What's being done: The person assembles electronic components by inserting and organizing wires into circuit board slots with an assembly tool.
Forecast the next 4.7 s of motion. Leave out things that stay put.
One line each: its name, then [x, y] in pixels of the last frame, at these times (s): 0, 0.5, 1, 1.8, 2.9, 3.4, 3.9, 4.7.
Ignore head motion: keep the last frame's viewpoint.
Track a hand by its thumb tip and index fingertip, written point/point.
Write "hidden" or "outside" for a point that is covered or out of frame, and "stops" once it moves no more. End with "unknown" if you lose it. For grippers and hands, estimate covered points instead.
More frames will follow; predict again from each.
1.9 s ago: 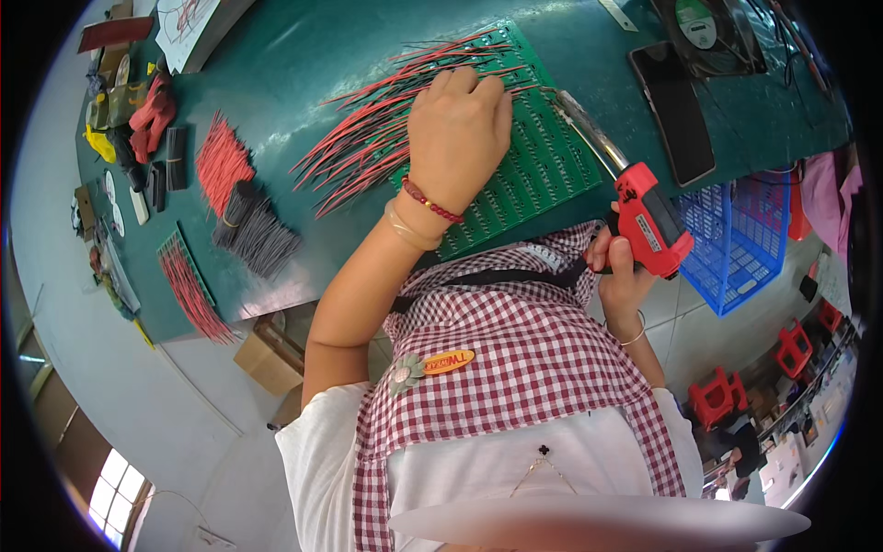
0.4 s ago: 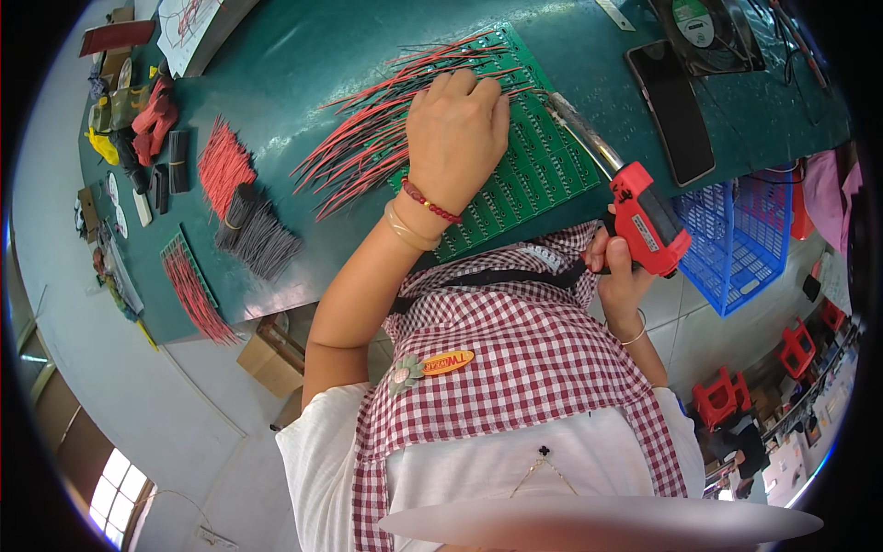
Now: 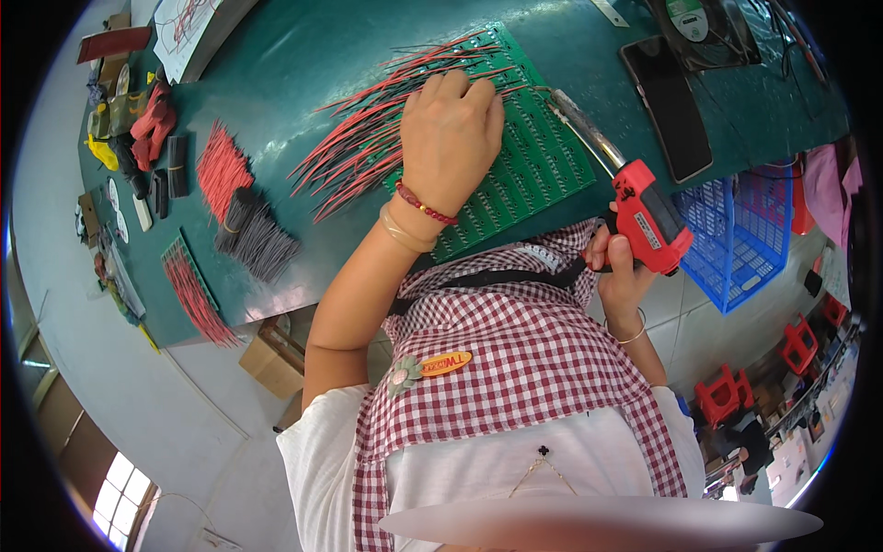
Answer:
red soldering gun: [642, 210] [646, 207] [635, 205] [657, 203] [777, 194] hidden hidden hidden
small bunch of red and black wires: hidden hidden hidden hidden hidden [229, 146] [174, 166] [258, 120]
left hand: [496, 99]/[484, 104] [511, 91]/[497, 95] [516, 89]/[503, 93] [508, 93]/[496, 92] [257, 212]/[247, 210] [233, 142]/[228, 140] [161, 157]/[170, 144] [256, 119]/[272, 108]

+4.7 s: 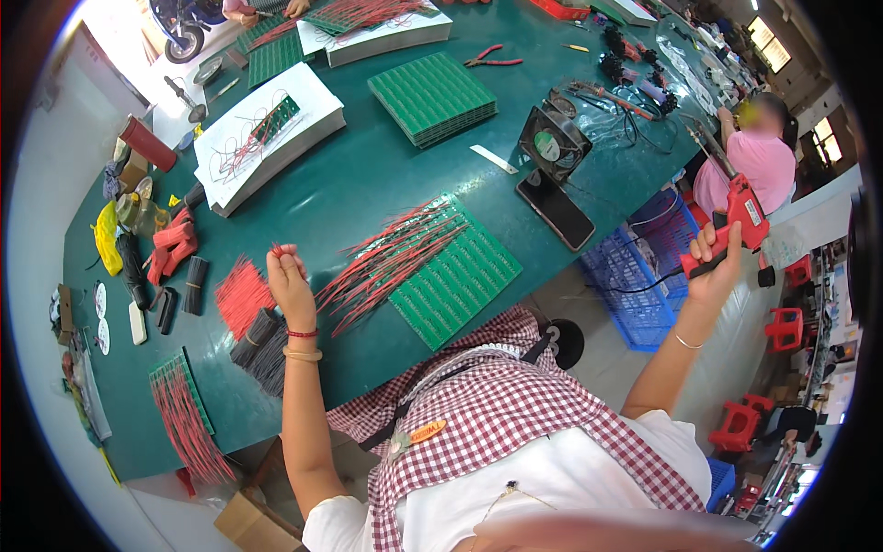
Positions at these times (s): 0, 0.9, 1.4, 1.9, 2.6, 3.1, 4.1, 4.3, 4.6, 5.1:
red soldering gun: [742, 214] [552, 242] [548, 273] [525, 292] [514, 302] [520, 308] stops
small bunch of red and black wires: [287, 254] [358, 320] [363, 303] [372, 313] [372, 313] [377, 318] [377, 316] [377, 317] [316, 331] [389, 300]
left hand: [287, 251]/[297, 248] [356, 315]/[365, 317] [373, 307]/[374, 314] [383, 306]/[376, 315] [380, 305]/[373, 313] [386, 313]/[377, 318] [386, 311]/[379, 319] [384, 313]/[376, 320] [327, 331]/[318, 339] [394, 298]/[384, 302]
right hand: [738, 224]/[719, 208] [559, 264]/[529, 257] [547, 292]/[524, 278] [528, 316]/[511, 304] [508, 330]/[500, 317] [515, 336]/[503, 320] [515, 338]/[505, 324] [516, 336]/[509, 335] [522, 332]/[516, 334] [516, 337]/[508, 328]

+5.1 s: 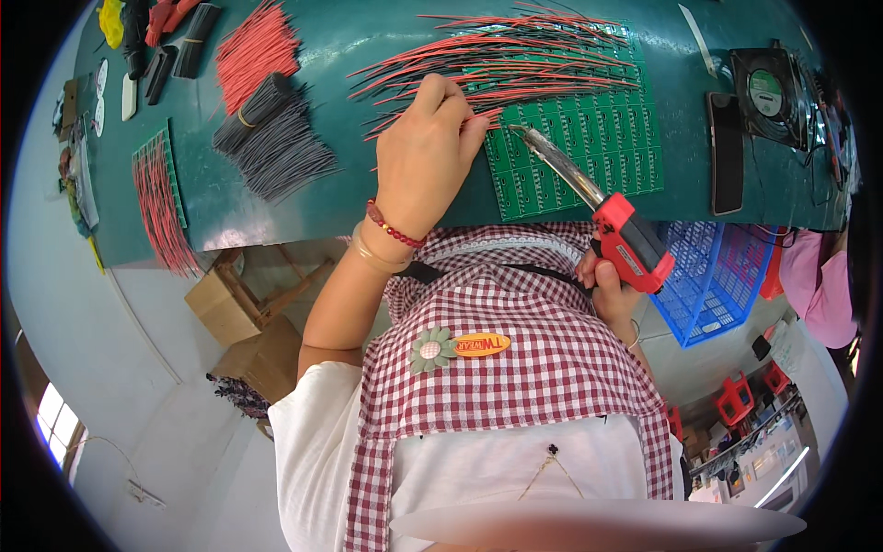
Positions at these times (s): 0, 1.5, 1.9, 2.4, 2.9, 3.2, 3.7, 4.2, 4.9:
small bunch of red and black wires: [472, 120] hidden [475, 121] [476, 121] [479, 112] [489, 116] [464, 113] [468, 112] [473, 119]
right hand: [601, 263]/[595, 239] [595, 268]/[596, 239] [588, 266]/[589, 241] [600, 275]/[600, 236] [609, 273]/[599, 259] [608, 272]/[602, 246] [609, 270]/[601, 248] [607, 273]/[599, 249] [594, 270]/[595, 232]

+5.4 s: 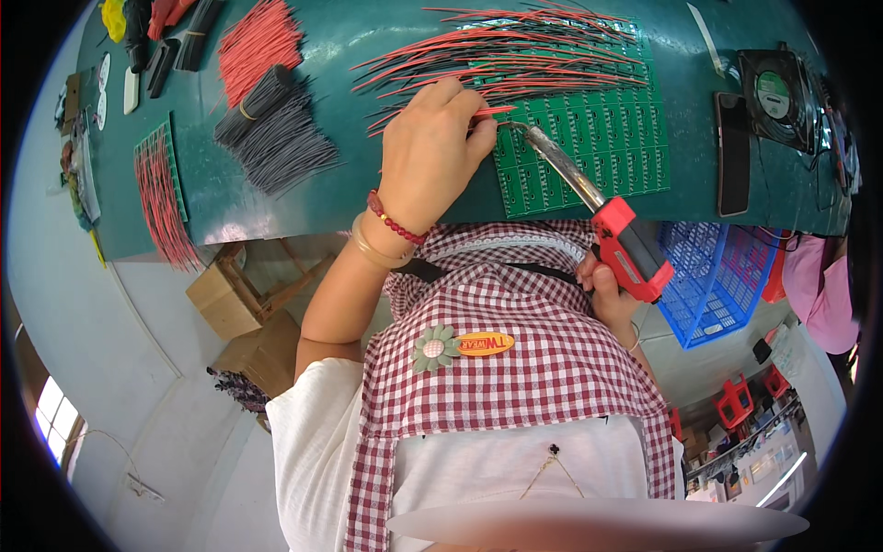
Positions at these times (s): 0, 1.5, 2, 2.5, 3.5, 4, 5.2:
red soldering gun: [626, 243] [635, 246] [646, 247] [636, 244] [652, 255] [644, 248] [651, 247]
small bunch of red and black wires: [483, 113] [484, 109] [513, 114] [508, 115] [511, 113] [532, 112] [543, 112]
left hand: [486, 122]/[476, 116] [484, 119]/[474, 115] [504, 108]/[493, 103] [503, 113]/[489, 111] [503, 112]/[492, 109] [521, 112]/[511, 107] [532, 108]/[525, 106]
right hand: [593, 268]/[594, 241] [607, 269]/[604, 241] [615, 271]/[615, 233] [604, 268]/[606, 234] [624, 277]/[609, 262] [613, 271]/[614, 237] [619, 267]/[619, 236]

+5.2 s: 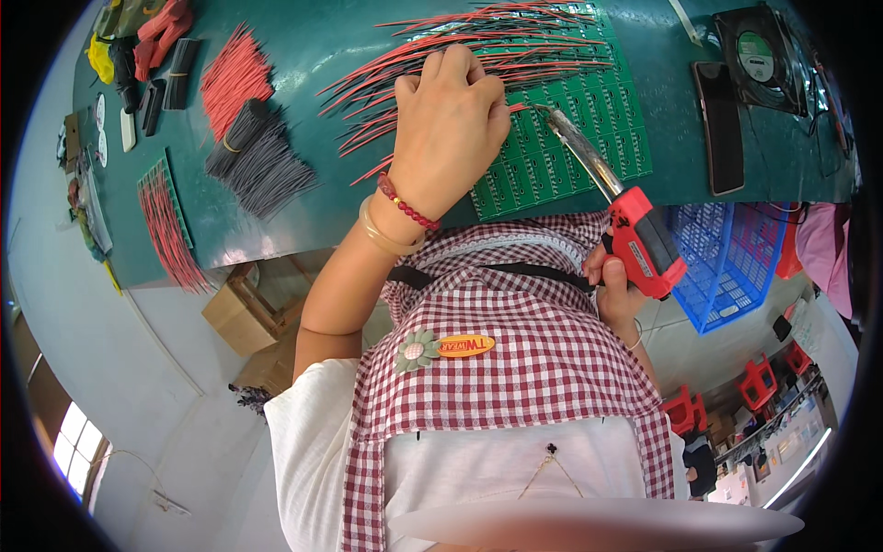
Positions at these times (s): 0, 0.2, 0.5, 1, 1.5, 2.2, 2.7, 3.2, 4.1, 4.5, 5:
red soldering gun: [642, 236] [638, 235] [645, 238] [657, 240] [648, 235] [658, 241] [669, 241] [658, 236] [665, 240] [657, 234] [666, 235]
small bunch of red and black wires: [509, 109] [508, 109] [509, 108] [520, 100] [533, 101] [531, 101] [486, 84] [547, 99] stops
left hand: [498, 107]/[489, 106] [497, 107]/[488, 105] [497, 108]/[488, 107] [509, 100]/[499, 96] [523, 98]/[516, 98] [519, 96]/[510, 95] [492, 77]/[483, 70] [533, 95]/[526, 92] stops
right hand: [608, 260]/[607, 227] [604, 259]/[603, 229] [612, 264]/[612, 224] [625, 262]/[624, 223] [617, 256]/[616, 225] [628, 262]/[625, 223] [637, 259]/[635, 221] [628, 255]/[627, 221] [634, 259]/[631, 224] [628, 257]/[627, 223] [637, 257]/[634, 220]

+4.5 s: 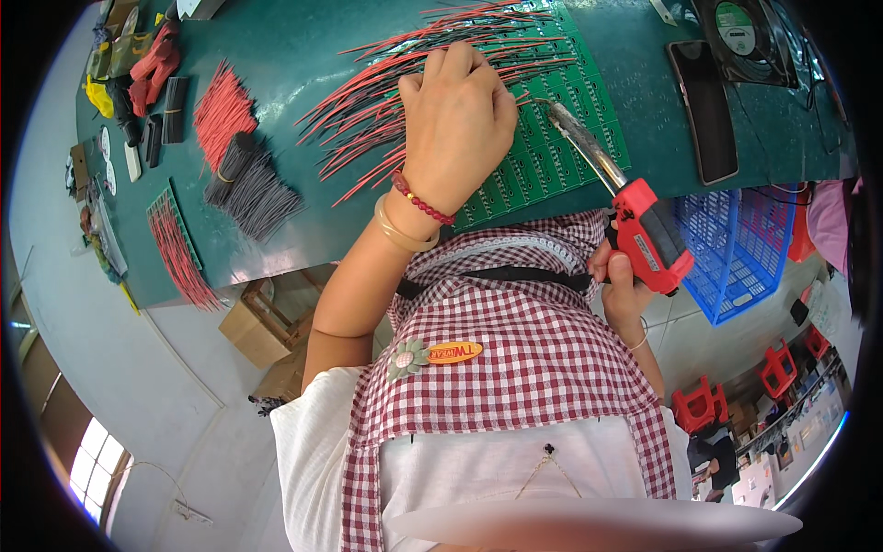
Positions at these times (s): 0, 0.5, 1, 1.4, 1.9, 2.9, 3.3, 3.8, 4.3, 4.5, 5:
red soldering gun: [646, 229] [655, 230] [641, 234] [663, 233] [614, 230] [636, 228] [655, 229] [655, 225] [649, 225] [660, 230] [670, 229]
small bunch of red and black wires: [516, 99] [519, 99] [513, 107] [547, 92] [515, 109] [522, 97] [524, 93] [536, 98] [538, 98] [539, 98] [455, 93]
left hand: [502, 97]/[495, 95] [504, 96]/[496, 93] [501, 102]/[492, 98] [532, 94]/[519, 84] [503, 112]/[495, 111] [513, 99]/[499, 96] [514, 98]/[501, 95] [527, 99]/[519, 91] [531, 101]/[525, 87] [531, 101]/[524, 87] [458, 99]/[453, 96]
right hand: [616, 255]/[615, 220] [624, 255]/[622, 216] [611, 257]/[612, 223] [620, 257]/[617, 244] [586, 251]/[591, 234] [605, 251]/[605, 231] [624, 252]/[623, 216] [627, 248]/[626, 215] [617, 246]/[617, 219] [626, 250]/[628, 215] [638, 249]/[637, 213]

